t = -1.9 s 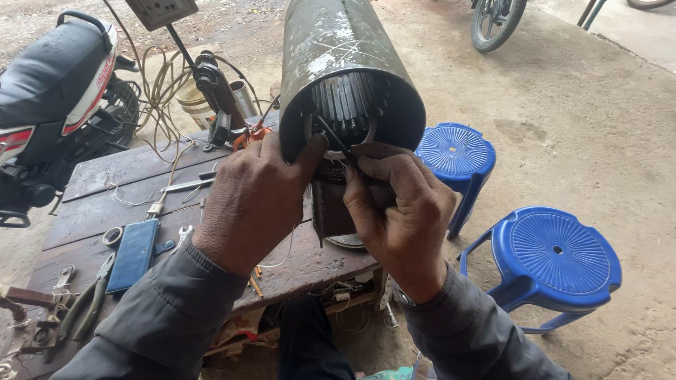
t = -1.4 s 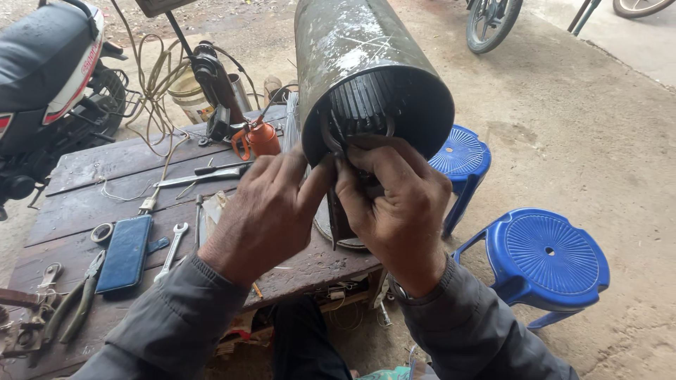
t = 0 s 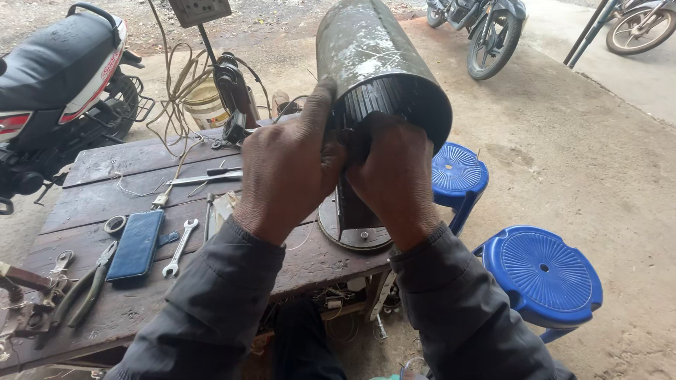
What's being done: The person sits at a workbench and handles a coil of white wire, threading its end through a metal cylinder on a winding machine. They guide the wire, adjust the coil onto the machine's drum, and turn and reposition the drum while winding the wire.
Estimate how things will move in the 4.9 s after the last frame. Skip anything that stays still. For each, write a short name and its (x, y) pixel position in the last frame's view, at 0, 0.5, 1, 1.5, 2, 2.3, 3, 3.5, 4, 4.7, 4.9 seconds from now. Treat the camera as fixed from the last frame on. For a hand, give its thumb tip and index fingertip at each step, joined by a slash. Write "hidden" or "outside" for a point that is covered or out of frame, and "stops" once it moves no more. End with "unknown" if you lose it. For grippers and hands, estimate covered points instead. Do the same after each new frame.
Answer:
left hand: (337, 146)/(326, 79) (341, 146)/(336, 77) (338, 145)/(331, 84) (338, 164)/(337, 147) (349, 165)/(350, 142) (343, 169)/(345, 138) (360, 167)/(350, 146) (365, 166)/(364, 142) (369, 165)/(368, 149) stops
right hand: (348, 140)/(356, 138) (347, 124)/(367, 119) (358, 116)/(367, 113) (368, 157)/(373, 137) (364, 159)/(358, 138) (364, 161)/(354, 140) (386, 136)/(383, 124) (375, 173)/(370, 139) (389, 167)/(375, 139) (380, 168)/(377, 143) (375, 175)/(375, 148)

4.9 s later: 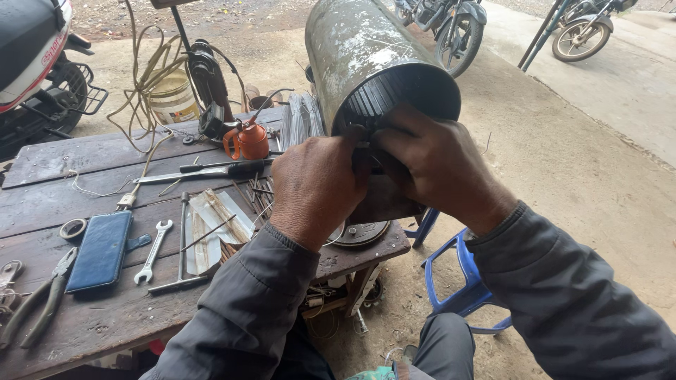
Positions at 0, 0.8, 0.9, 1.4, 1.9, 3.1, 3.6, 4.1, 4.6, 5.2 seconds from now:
left hand: (365, 160)/(360, 142) (364, 167)/(344, 105) (365, 168)/(345, 108) (345, 181)/(347, 138) (376, 294)/(379, 277) (287, 172)/(309, 163) (314, 195)/(336, 183) (333, 218)/(347, 183) (349, 244)/(334, 198) (303, 202)/(328, 159)
right hand: (371, 169)/(372, 142) (386, 139)/(373, 131) (380, 136)/(370, 131) (376, 268)/(377, 263) (395, 209)/(409, 192) (331, 202)/(334, 198) (375, 181)/(369, 157) (356, 197)/(361, 166) (355, 205)/(347, 184) (384, 183)/(382, 140)

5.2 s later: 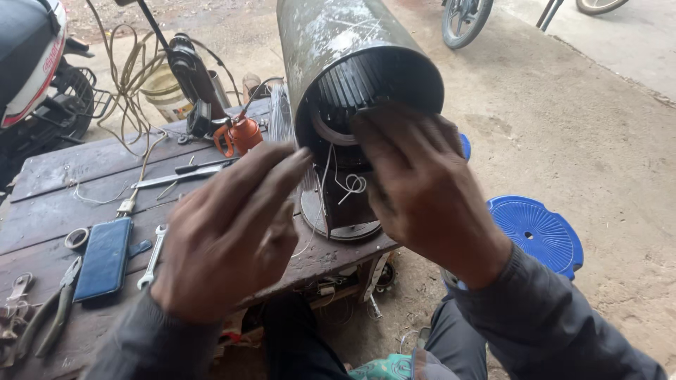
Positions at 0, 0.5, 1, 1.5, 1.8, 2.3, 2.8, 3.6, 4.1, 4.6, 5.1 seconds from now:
grey-green metal cylinder on swivel mount: (357, 61) (360, 61) (361, 62) (337, 58) (330, 55) (347, 50) (350, 55) (344, 47) (350, 63) (339, 50) (341, 51)
left hand: (281, 206)/(300, 161) (321, 170)/(339, 145) (271, 186)/(266, 172) (263, 205)/(247, 172) (362, 255)/(360, 219) (344, 165)/(339, 122) (364, 178)/(342, 129) (382, 190)/(353, 110) (386, 204)/(343, 111) (335, 215)/(316, 172) (351, 201)/(336, 171)
right hand: (371, 178)/(364, 132) (366, 171)/(349, 152) (403, 180)/(452, 141) (594, 115)/(617, 98) (495, 129)/(505, 124) (382, 105)/(383, 101) (382, 119)/(373, 111) (388, 117)/(387, 98) (386, 94)/(389, 81) (368, 94)/(383, 86) (370, 88)/(379, 75)

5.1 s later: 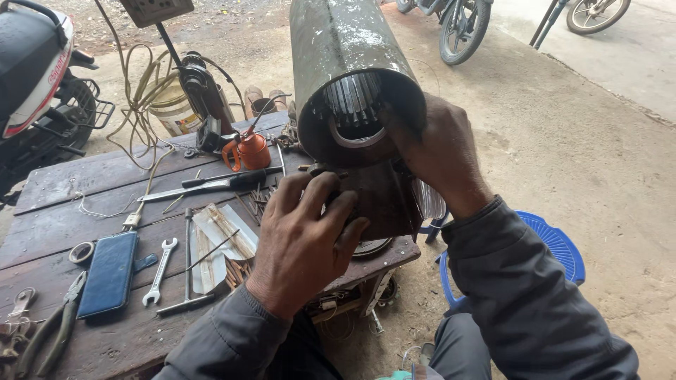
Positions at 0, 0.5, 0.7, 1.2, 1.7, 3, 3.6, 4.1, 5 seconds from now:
grey-green metal cylinder on swivel mount: (355, 74) (358, 70) (344, 77) (371, 66) (367, 89) (379, 83) (378, 88) (381, 83) (385, 89)
left hand: (364, 220)/(350, 190) (342, 232)/(314, 185) (253, 186)/(218, 155) (307, 110)/(248, 64) (278, 66)/(282, 60) (292, 112)/(268, 85) (354, 155)/(301, 101) (359, 153)/(303, 77) (357, 94)/(367, 38)
right hand: (383, 109)/(390, 96) (406, 122)/(419, 94) (500, 128)/(515, 103) (441, 182)/(460, 122) (405, 239)/(406, 192) (358, 187)/(373, 125) (378, 209)/(371, 163) (381, 205)/(367, 163) (348, 237)/(380, 171)

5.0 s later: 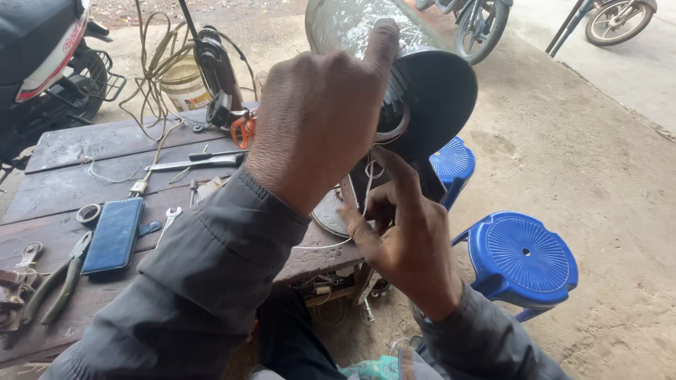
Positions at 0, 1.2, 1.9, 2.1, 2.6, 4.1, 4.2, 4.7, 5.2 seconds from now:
folded white and brown insulation sheet: hidden (243, 187) (358, 308) (366, 256) (481, 140) hidden hidden hidden hidden
folded white and tan insulation sheet: (211, 210) (211, 210) (211, 210) (211, 210) (211, 210) (211, 210) (201, 208) (197, 194) (221, 149)
left hand: (366, 72)/(380, 16) (250, 202)/(229, 169) (310, 306)/(334, 286) (320, 235)/(342, 218) (362, 104)/(372, 37) (236, 225)/(208, 217) (247, 242)/(210, 214) (220, 216)/(201, 203) (153, 184)/(163, 180)
right hand: (346, 213)/(382, 149) (456, 254)/(462, 244) (385, 282)/(382, 257) (412, 267)/(401, 257) (517, 168)/(513, 146) (472, 183)/(478, 152) (483, 206)/(488, 167) (461, 235)/(465, 208) (419, 280)/(450, 187)

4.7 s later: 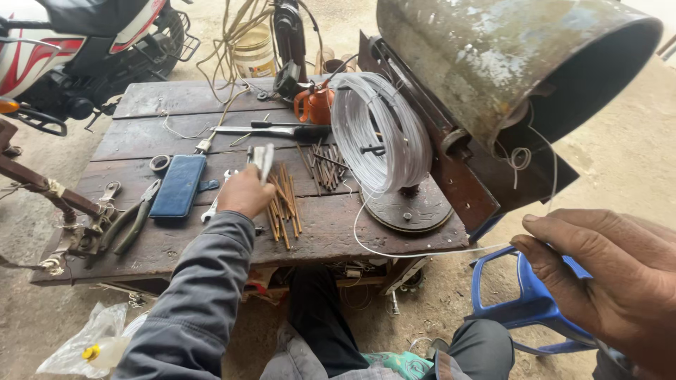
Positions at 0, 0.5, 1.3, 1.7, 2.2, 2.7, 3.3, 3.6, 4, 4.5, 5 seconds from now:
grey-green metal cylinder on swivel mount: (512, 58) (512, 58) (500, 29) (494, 54) (498, 55) (493, 59) stops
coil of white wire: (370, 134) (370, 134) (370, 134) (370, 134) (370, 134) (370, 134) (370, 134) (364, 127) (362, 129) (330, 135) (325, 304)
folded white and tan insulation sheet: (260, 161) (311, 124) (600, 179) (567, 149) (513, 133) (474, 133) (472, 122) (466, 109) (459, 96) stops
left hand: (270, 185)/(254, 169) (222, 145)/(231, 143) (568, 47)/outside (466, 57)/(480, 32) (455, 83)/(464, 39) (381, 114)/(383, 70) (310, 116)/(310, 94) (358, 101)/(353, 85) (359, 93)/(362, 87) (304, 107)/(306, 103) (277, 261)/(285, 239)
right hand: (526, 250)/(537, 223) (474, 290)/(536, 198) (616, 211)/(619, 178) (540, 178)/(535, 142) (498, 162)/(501, 140) (473, 123)/(477, 110) (464, 162)/(485, 144) (452, 110)/(459, 94) (447, 200)/(456, 176) (480, 254)/(495, 243) (459, 255)/(470, 242)

